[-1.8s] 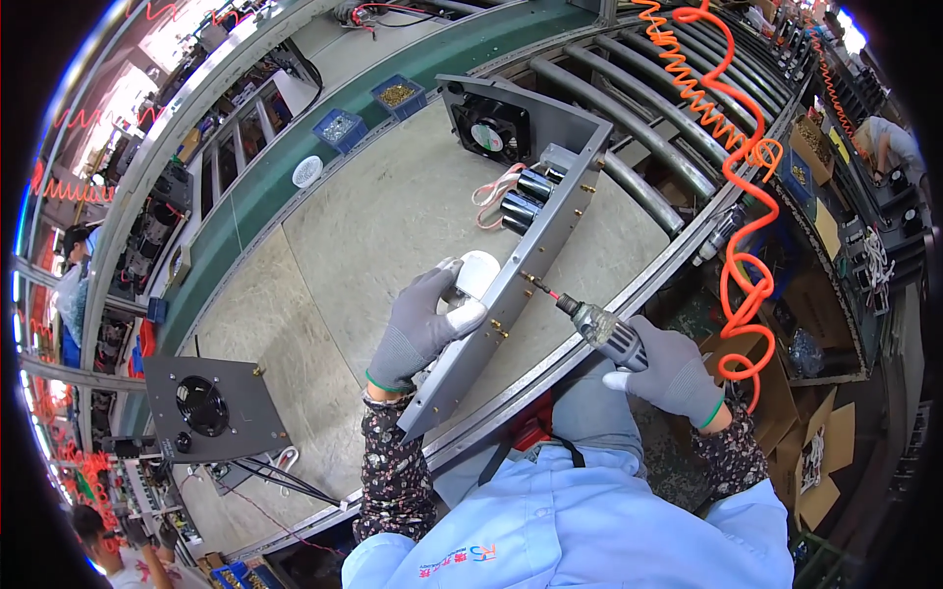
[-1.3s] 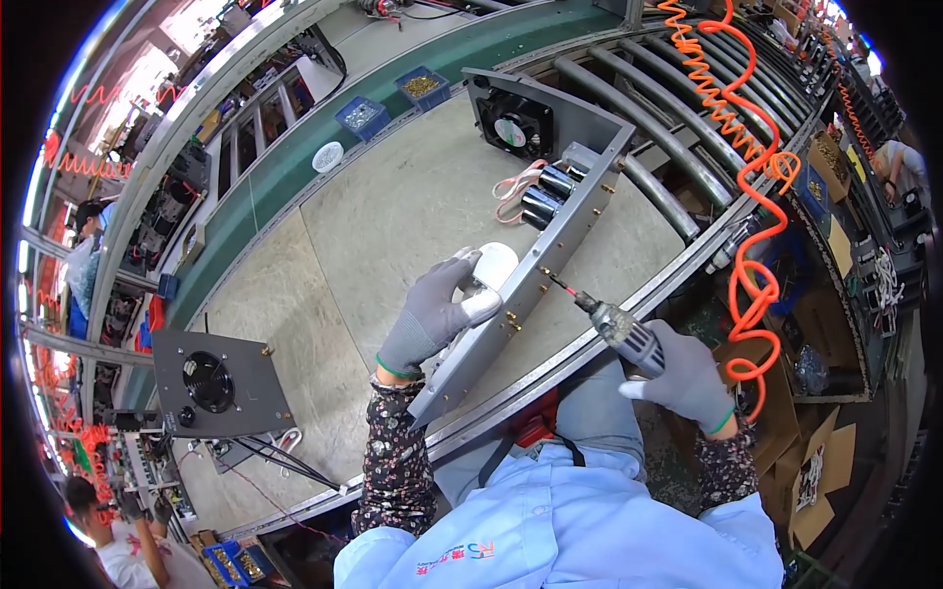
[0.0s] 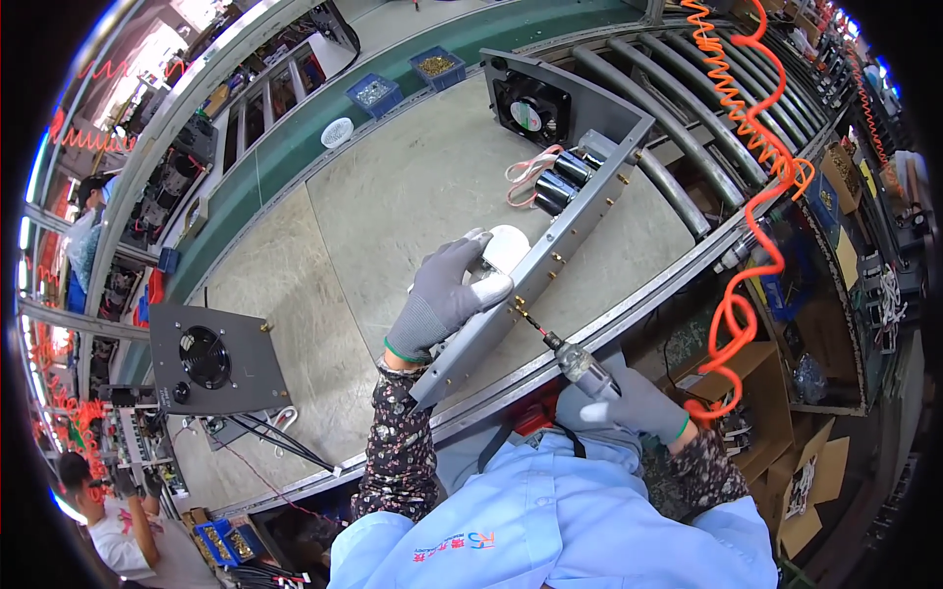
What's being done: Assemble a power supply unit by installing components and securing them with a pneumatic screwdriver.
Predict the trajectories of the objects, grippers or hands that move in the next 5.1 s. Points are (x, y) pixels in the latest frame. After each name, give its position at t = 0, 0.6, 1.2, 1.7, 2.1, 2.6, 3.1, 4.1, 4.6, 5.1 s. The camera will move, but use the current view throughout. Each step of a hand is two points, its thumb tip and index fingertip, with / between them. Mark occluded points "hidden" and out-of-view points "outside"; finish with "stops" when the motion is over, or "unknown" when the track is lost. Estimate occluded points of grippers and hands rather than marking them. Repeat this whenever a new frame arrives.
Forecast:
grey metal power supply chassis with fan: (548, 228) (557, 226) (552, 230) (543, 232) (538, 235) (524, 226) (465, 280) stops
grey power driver with red-collared bit: (584, 368) (583, 369) (582, 363) (606, 333) (598, 334) (594, 335) (688, 304) (694, 271) (696, 258) (651, 275)
left hand: (506, 287)/(487, 236) (506, 283)/(490, 236) (505, 281)/(487, 234) (496, 285)/(481, 240) (486, 292)/(472, 246) (484, 295)/(470, 249) (353, 394)/(334, 395) (365, 388)/(320, 401) (336, 388)/(309, 395) (285, 422)/(284, 428)
right hand: (588, 408)/(594, 386) (578, 413)/(588, 388) (580, 407)/(599, 364) (600, 379)/(623, 338) (594, 383)/(618, 341) (591, 380)/(608, 332) (679, 286)/(679, 300) (670, 220)/(672, 223) (673, 235)/(681, 249) (648, 281)/(650, 283)

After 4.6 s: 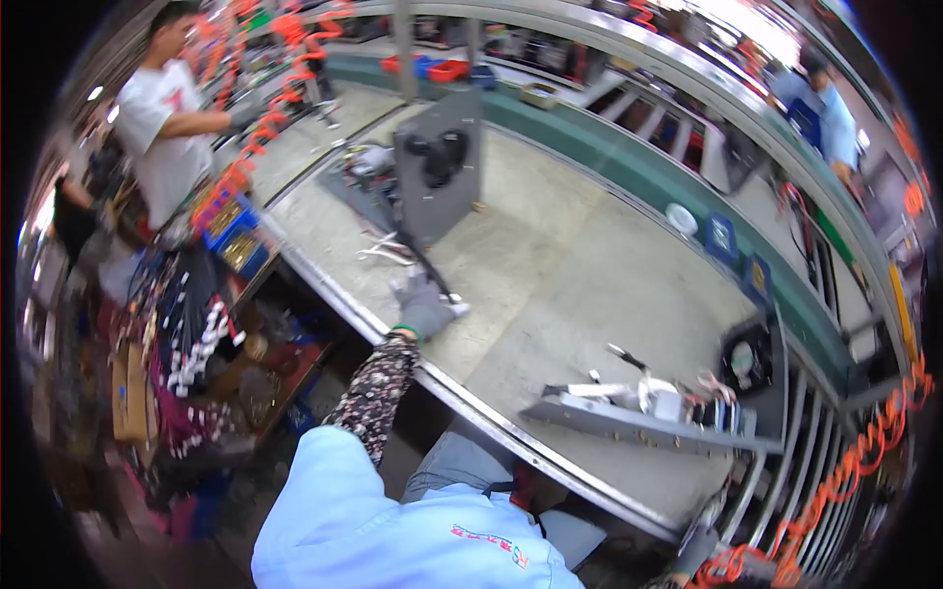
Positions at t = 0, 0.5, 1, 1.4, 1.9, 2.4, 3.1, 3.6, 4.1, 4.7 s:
grey metal power supply chassis with fan: (693, 409) (693, 409) (693, 409) (687, 410) (690, 408) (643, 387) (634, 437) (628, 403) (647, 405) (647, 405)
grey power driver with red-collared bit: (700, 537) (687, 516) outside (684, 551) (689, 553) stops
left hand: (463, 308)/(435, 281) (391, 262)/(381, 262) (561, 341)/(584, 301) (570, 375)/(577, 356) (581, 373)/(585, 353) (526, 352)/(526, 331) (487, 404)/(496, 403) (463, 365)/(459, 349) (436, 352)/(433, 343) (429, 334)/(419, 309)
right hand: (704, 512)/(694, 525) (672, 515)/(667, 518) outside (676, 552)/(682, 554) (706, 507)/(718, 512) (718, 319)/(718, 320) (724, 454)/(732, 453) (676, 458)/(694, 463) (636, 483)/(644, 483) (602, 481)/(613, 477)

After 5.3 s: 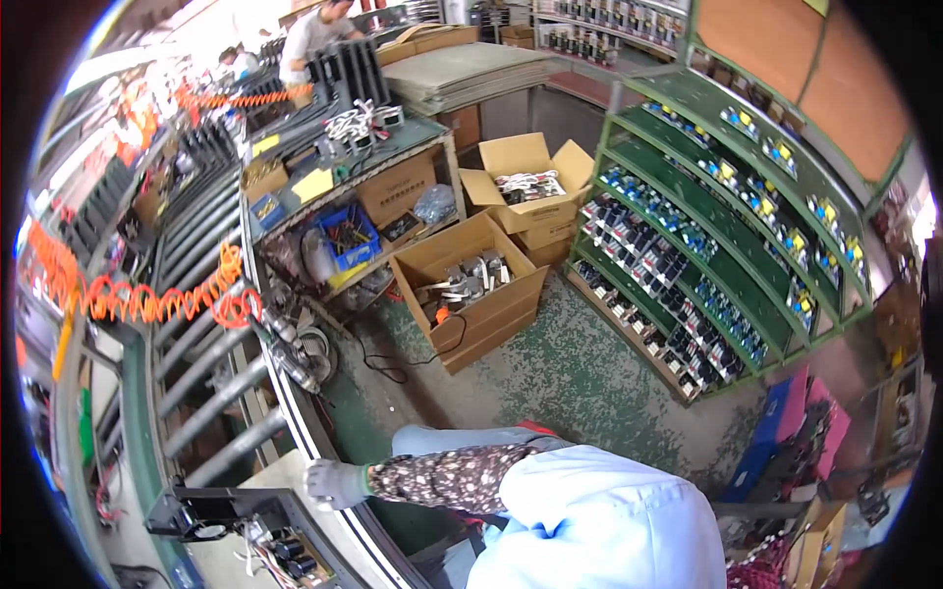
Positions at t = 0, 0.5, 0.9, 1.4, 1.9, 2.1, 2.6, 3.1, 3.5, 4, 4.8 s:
green circuit board with yellow transformer: (740, 122) (740, 122) (743, 131) (745, 136) (689, 64) (452, 157) outside outside outside outside outside
left hand: outside (281, 544)/(262, 548) (257, 487)/(240, 487) (204, 449)/(190, 443) outside outside outside outside outside outside outside
right hand: (322, 500)/(322, 491) (621, 149)/(630, 137) (748, 110)/(761, 115) (744, 126)/(753, 123) (702, 74)/(707, 65) (483, 132)/(473, 123) outside outside outside outside outside

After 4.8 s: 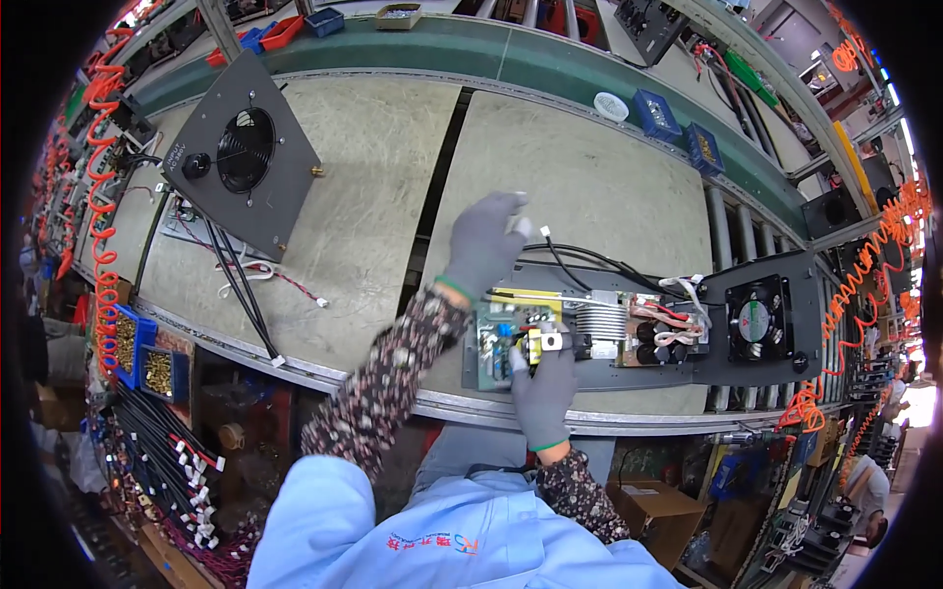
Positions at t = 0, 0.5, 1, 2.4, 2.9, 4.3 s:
left hand: (520, 222)/(516, 202) (483, 320)/(482, 300) (478, 322)/(480, 311) (476, 318)/(476, 330) (478, 315)/(478, 329) (469, 308)/(470, 314)
right hand: (511, 354)/(538, 328) (520, 334)/(551, 310) (584, 300)/(580, 283) (554, 299)/(556, 300) (549, 298)/(558, 297) (559, 286)/(564, 285)

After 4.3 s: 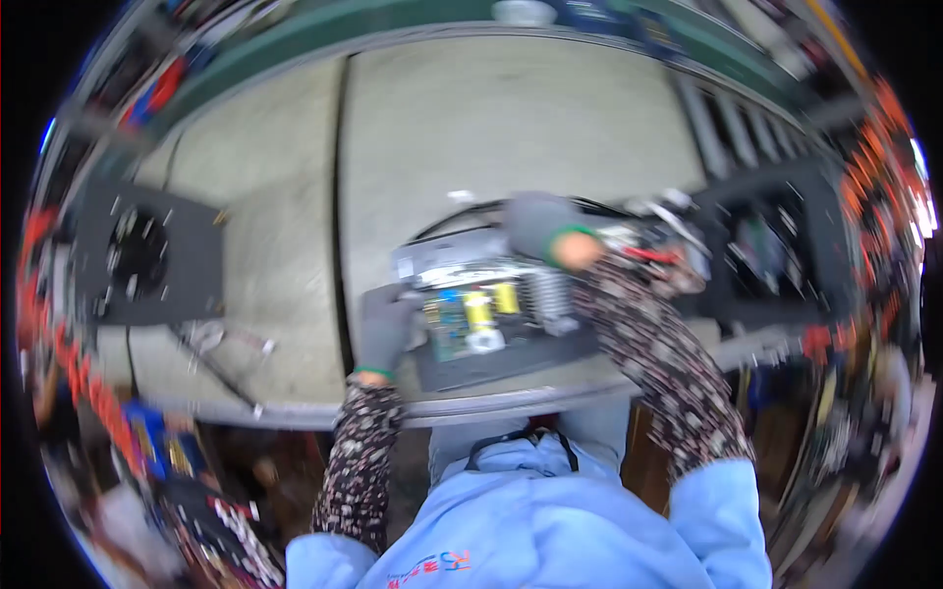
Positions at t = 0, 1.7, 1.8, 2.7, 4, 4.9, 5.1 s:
green circuit board with yellow transformer: (474, 317) (474, 287) (459, 301) (474, 316) (476, 322) (451, 319) (446, 319)
pneumatic screwdriver with green collar and orange hose: hidden (870, 424) (888, 448) (579, 218) (457, 225) (484, 365) (498, 376)
left hand: (415, 296)/(421, 299) (400, 272)/(403, 279) (412, 263)/(416, 271) (434, 288)/(434, 302) (440, 307)/(438, 319) (442, 303)/(440, 300) (442, 305)/(440, 300)
right hand: (514, 237)/(522, 234) (866, 387)/(858, 390) unknown

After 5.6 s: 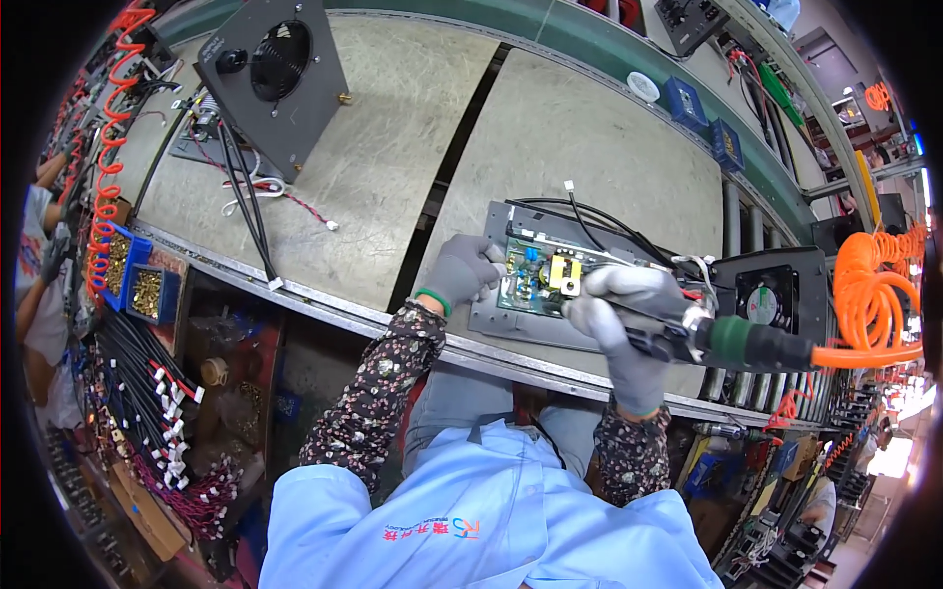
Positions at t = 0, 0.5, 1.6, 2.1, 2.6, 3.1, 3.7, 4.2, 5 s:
pneumatic screwdriver with green collar and orange hose: (670, 333) (673, 335) (654, 220) (659, 221) (716, 233) (666, 243) (639, 237) (692, 229) (681, 400)
small round white screw dish: (642, 87) (642, 87) (642, 87) (642, 87) (642, 87) (642, 87) (610, 98) (513, 150) (548, 373)
left hand: (502, 269)/(499, 264) (499, 270)/(497, 266) (539, 290)/(531, 262) (534, 290)/(529, 261) (526, 297)/(527, 262) (607, 136)/(605, 117) (600, 108)/(600, 93) (479, 185)/(472, 167) (532, 396)/(529, 387)
right hand: (587, 304)/(608, 279) (610, 311)/(630, 292) (611, 208)/(624, 193) (611, 208)/(623, 195) (679, 210)/(696, 202) (640, 224)/(660, 210) (626, 230)/(643, 210) (663, 217)/(674, 203) (618, 391)/(636, 369)

